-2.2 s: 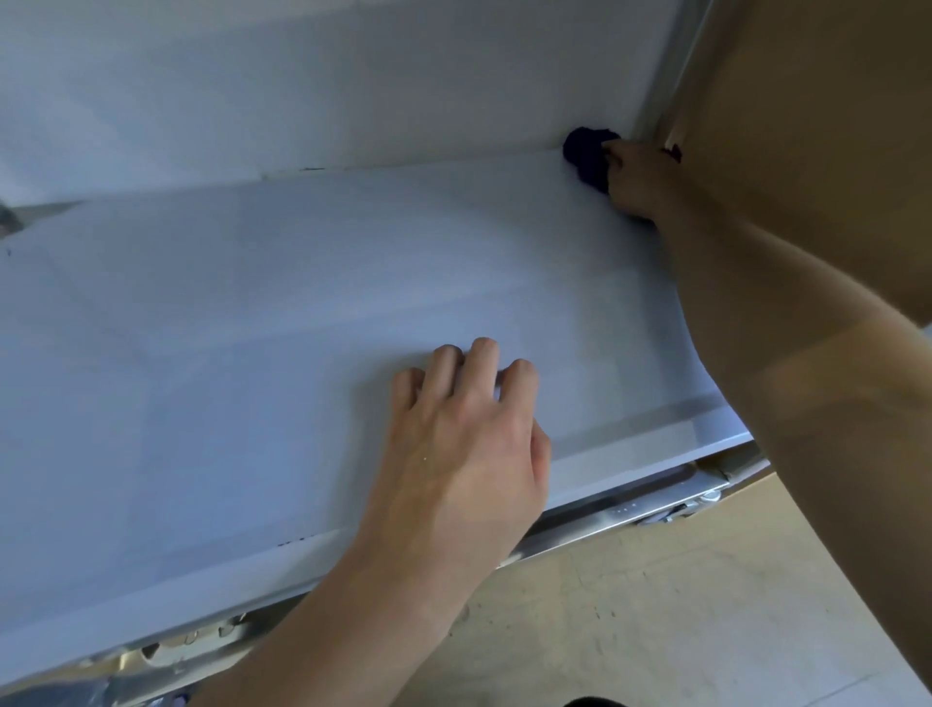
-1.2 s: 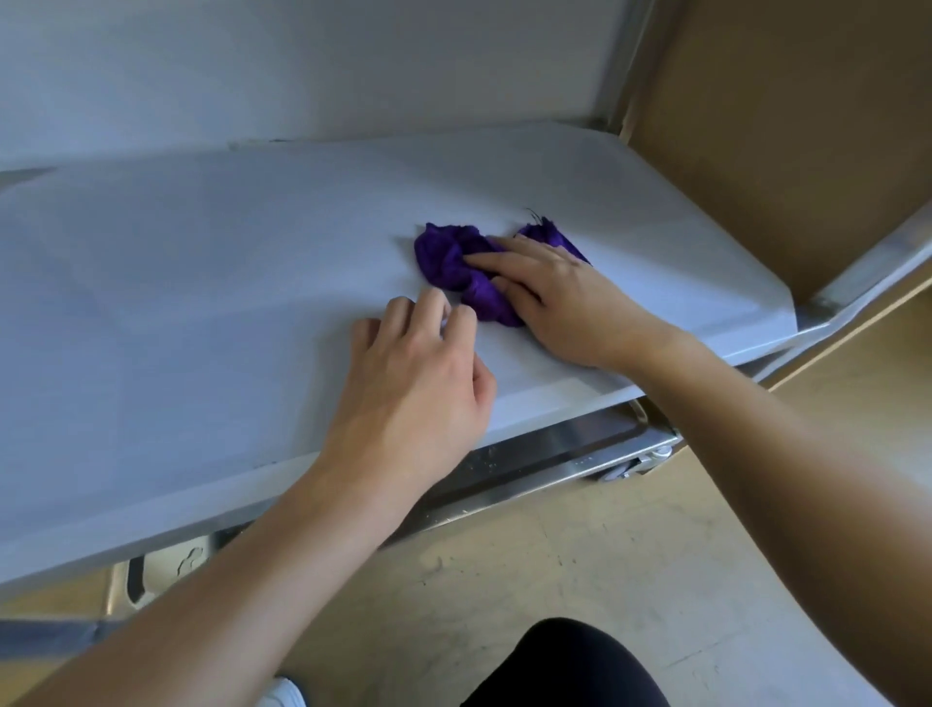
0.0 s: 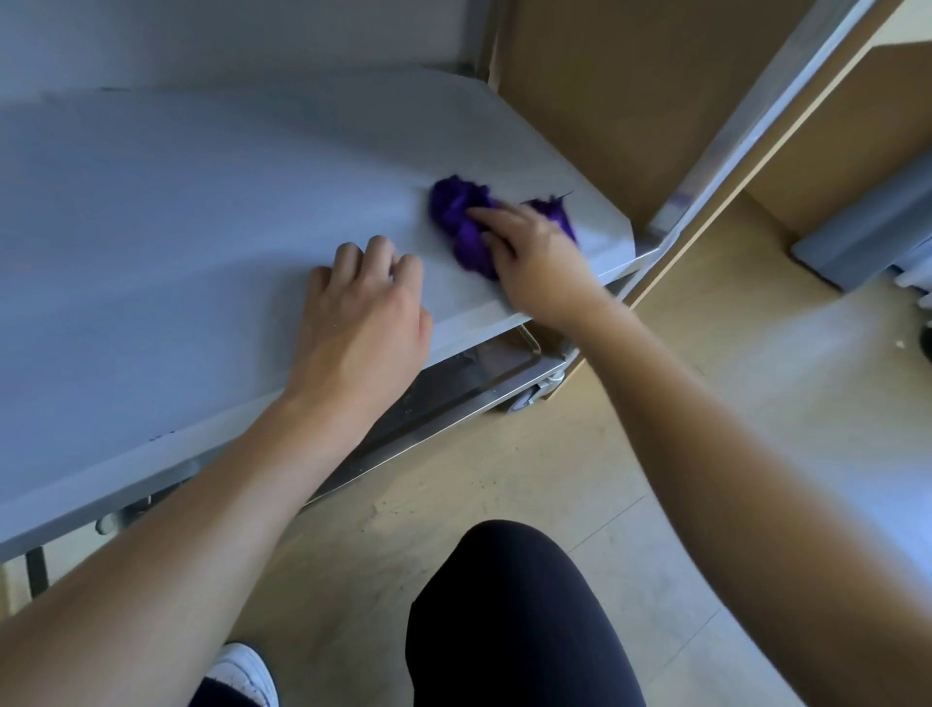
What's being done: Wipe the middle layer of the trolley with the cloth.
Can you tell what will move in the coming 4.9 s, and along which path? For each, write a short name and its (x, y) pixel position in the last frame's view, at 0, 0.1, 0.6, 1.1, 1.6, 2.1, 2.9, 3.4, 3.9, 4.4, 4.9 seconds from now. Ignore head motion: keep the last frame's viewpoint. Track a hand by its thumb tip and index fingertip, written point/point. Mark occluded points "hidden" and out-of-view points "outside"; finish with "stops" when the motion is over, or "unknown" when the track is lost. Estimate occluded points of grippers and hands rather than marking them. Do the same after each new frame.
purple cloth: (484, 226) (451, 252) (538, 192) (461, 204) (457, 134) (443, 106) (372, 103) (340, 189) (370, 223) (302, 257) (292, 237)
left hand: (394, 296)/(392, 292) (389, 299)/(389, 294) (396, 294)/(393, 293) (401, 277)/(404, 264) (396, 281)/(395, 272) (387, 287)/(392, 289) (389, 286)/(396, 287) (393, 281)/(388, 277) (283, 310)/(286, 313) (149, 367)/(161, 339) (151, 352)/(161, 337)
right hand: (488, 236)/(469, 220) (459, 259)/(441, 239) (546, 192)/(527, 179) (470, 198)/(451, 184) (464, 127)/(451, 119) (450, 98)/(439, 88) (377, 100)/(361, 88) (362, 192)/(332, 175) (387, 227)/(358, 207) (301, 269)/(282, 250) (309, 233)/(286, 214)

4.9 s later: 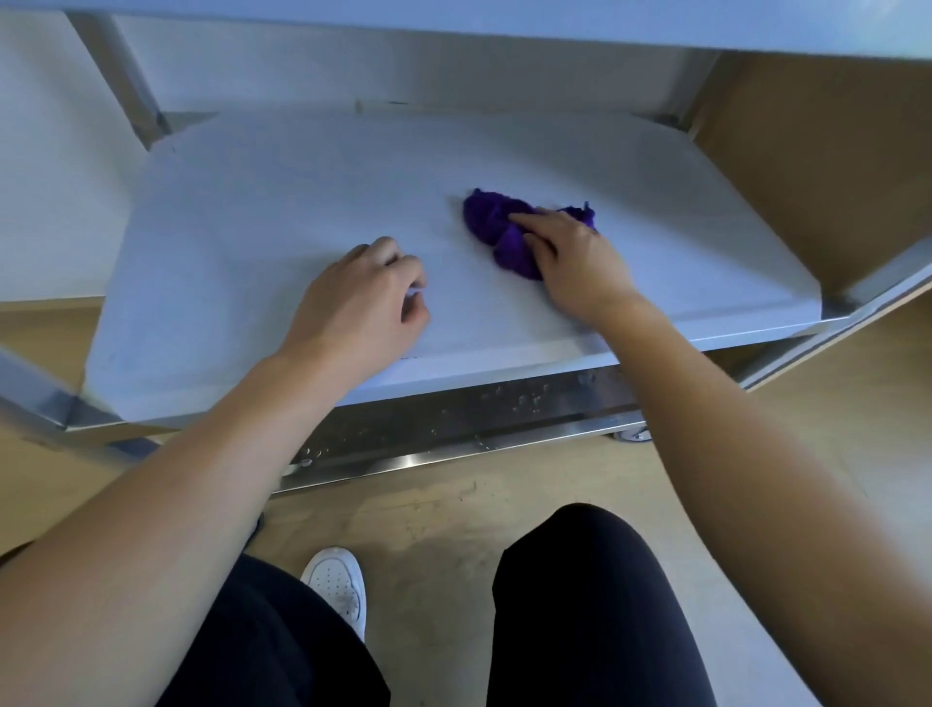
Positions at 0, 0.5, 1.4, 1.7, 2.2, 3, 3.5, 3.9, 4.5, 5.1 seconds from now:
purple cloth: (513, 232) (429, 178) (364, 131) (423, 124) (470, 124) (370, 186) (415, 202) (437, 230) (440, 236) (416, 212)
left hand: (412, 290)/(415, 282) (395, 267)/(396, 252) (394, 263)/(392, 250) (395, 259)/(394, 246) (393, 257)/(392, 248) (385, 246)/(380, 248) (408, 209)/(374, 214) (380, 187)/(373, 179) (407, 205)/(379, 237) (383, 201)/(380, 132)
right hand: (529, 231)/(512, 214) (432, 172)/(417, 170) (369, 128)/(350, 126) (429, 114)/(418, 114) (471, 116)/(458, 114) (394, 190)/(371, 180) (427, 196)/(434, 189) (408, 206)/(431, 200) (410, 179)/(433, 198) (423, 183)/(439, 153)

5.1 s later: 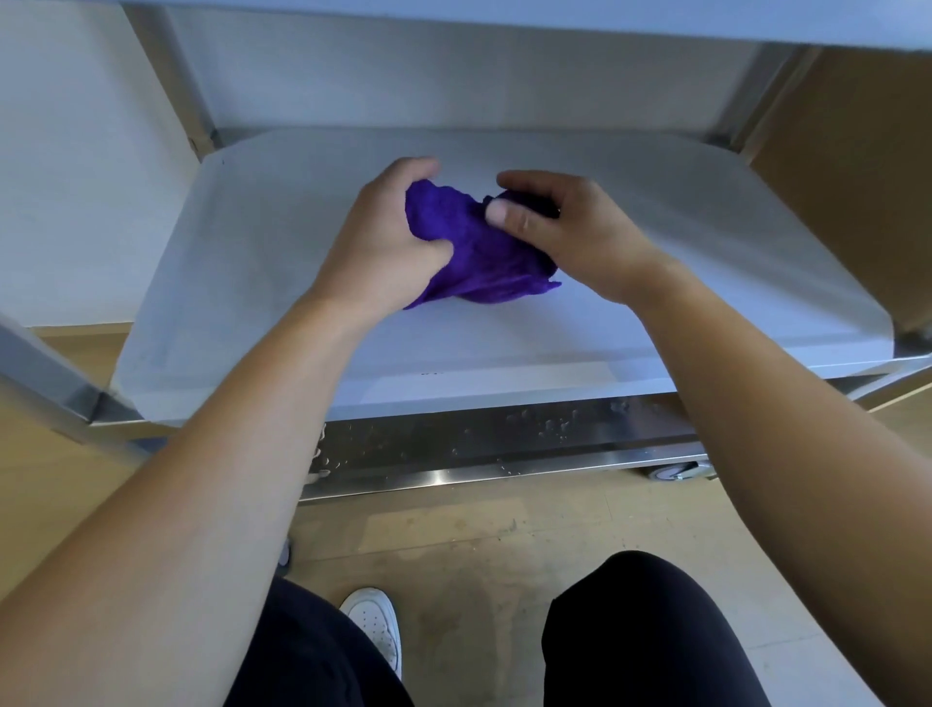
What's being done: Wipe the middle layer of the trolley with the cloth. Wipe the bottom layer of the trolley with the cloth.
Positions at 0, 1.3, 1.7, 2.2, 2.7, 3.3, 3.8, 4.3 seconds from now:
purple cloth: (475, 248) (396, 287) (375, 337) (356, 484) (335, 441) (322, 434) (328, 449) (322, 421)
left hand: (442, 238)/(440, 167) (345, 293)/(360, 241) (319, 374)/(291, 381) (300, 505)/(282, 515) (259, 505)/(252, 503) (247, 520)/(263, 494) (243, 525)/(253, 510) (249, 548)/(255, 503)
right hand: (486, 219)/(498, 186) (392, 306)/(410, 258) (377, 350)/(384, 300) (388, 512)/(384, 459) (334, 449)/(343, 416) (328, 437)/(336, 412) (340, 448)/(331, 426) (336, 436)/(330, 409)

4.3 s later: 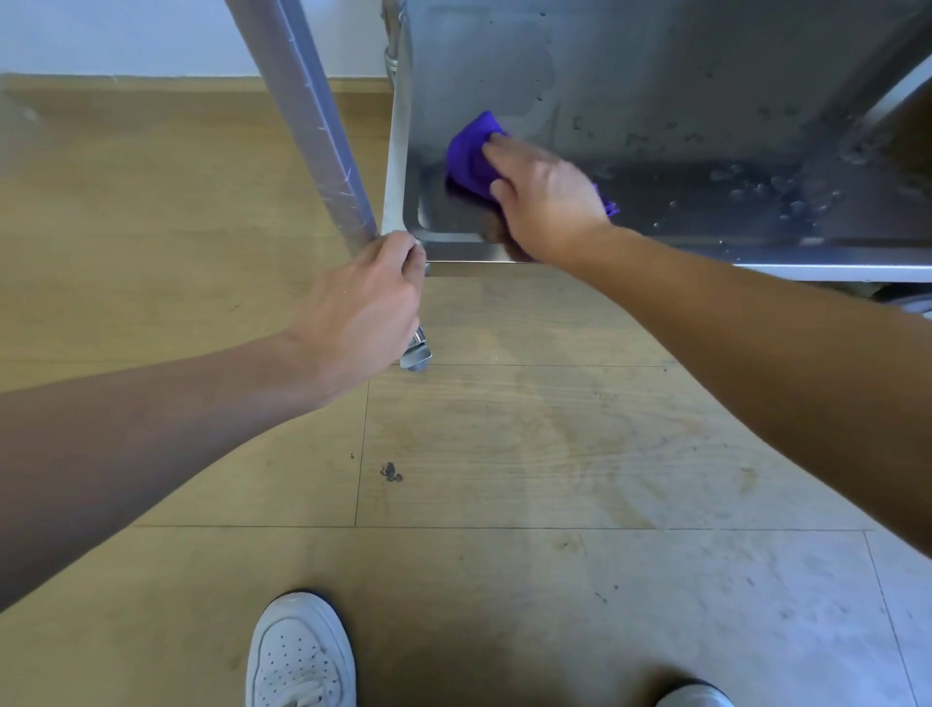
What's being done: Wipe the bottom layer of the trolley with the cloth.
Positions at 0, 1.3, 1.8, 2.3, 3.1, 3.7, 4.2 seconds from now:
purple cloth: (484, 160) (493, 88) (456, 87) (530, 97) (639, 147) (637, 142) (535, 170)
left hand: (395, 308)/(399, 255) (469, 207)/(460, 189) (466, 208)/(460, 191) (466, 213)/(457, 194) (570, 231)/(557, 206) (515, 217)/(500, 201) (463, 227)/(449, 206)
right hand: (504, 180)/(492, 148) (522, 104)/(499, 64) (490, 100)/(458, 65) (549, 135)/(529, 86) (670, 176)/(650, 134) (661, 178)/(644, 134) (578, 192)/(549, 161)

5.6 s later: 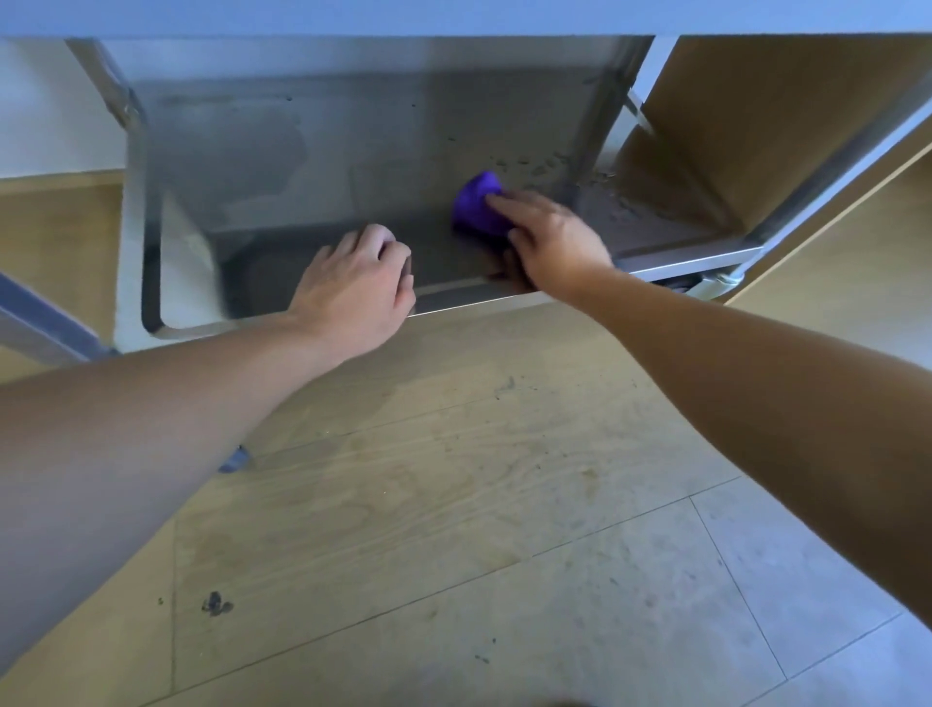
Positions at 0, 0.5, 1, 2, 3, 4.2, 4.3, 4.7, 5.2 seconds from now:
purple cloth: (485, 207) (425, 205) (483, 196) (622, 197) (718, 198) (682, 173) (683, 171) (636, 168) (616, 164)
left hand: (403, 277)/(396, 265) (400, 279)/(394, 258) (472, 264)/(464, 252) (536, 253)/(536, 252) (540, 254)/(539, 256) (537, 256)/(538, 260) (539, 255)/(541, 259) stops
right hand: (521, 230)/(495, 195) (463, 227)/(431, 189) (516, 226)/(491, 187) (649, 221)/(636, 185) (704, 242)/(720, 194) (686, 205)/(693, 160) (683, 206)/(693, 161) (656, 200)/(650, 156) (640, 193)/(629, 154)

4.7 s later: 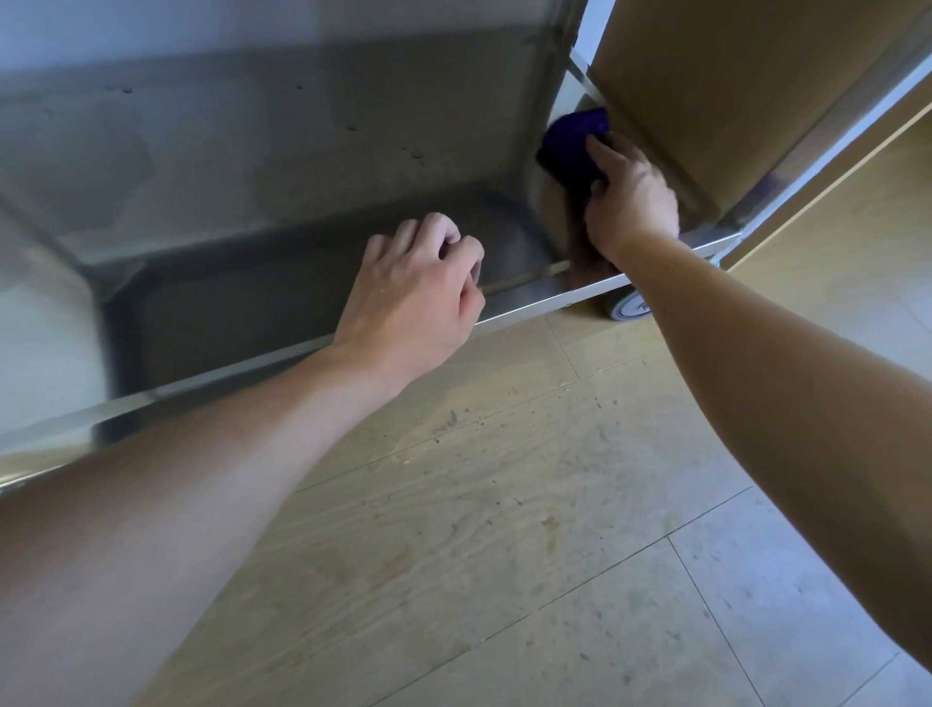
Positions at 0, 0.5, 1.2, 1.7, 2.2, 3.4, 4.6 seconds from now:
purple cloth: (577, 149) (552, 146) (462, 141) (308, 142) (245, 132) (186, 163) (594, 122)
left hand: (458, 275)/(460, 278) (466, 277)/(467, 277) (401, 258)/(413, 246) (243, 273)/(258, 261) (255, 280)/(262, 271) (261, 270)/(266, 262) (426, 244)/(439, 247)
right hand: (604, 188)/(593, 133) (584, 181)/(567, 132) (484, 137)/(475, 121) (331, 168)/(312, 126) (281, 158)/(256, 109) (250, 186)/(202, 141) (618, 138)/(614, 98)

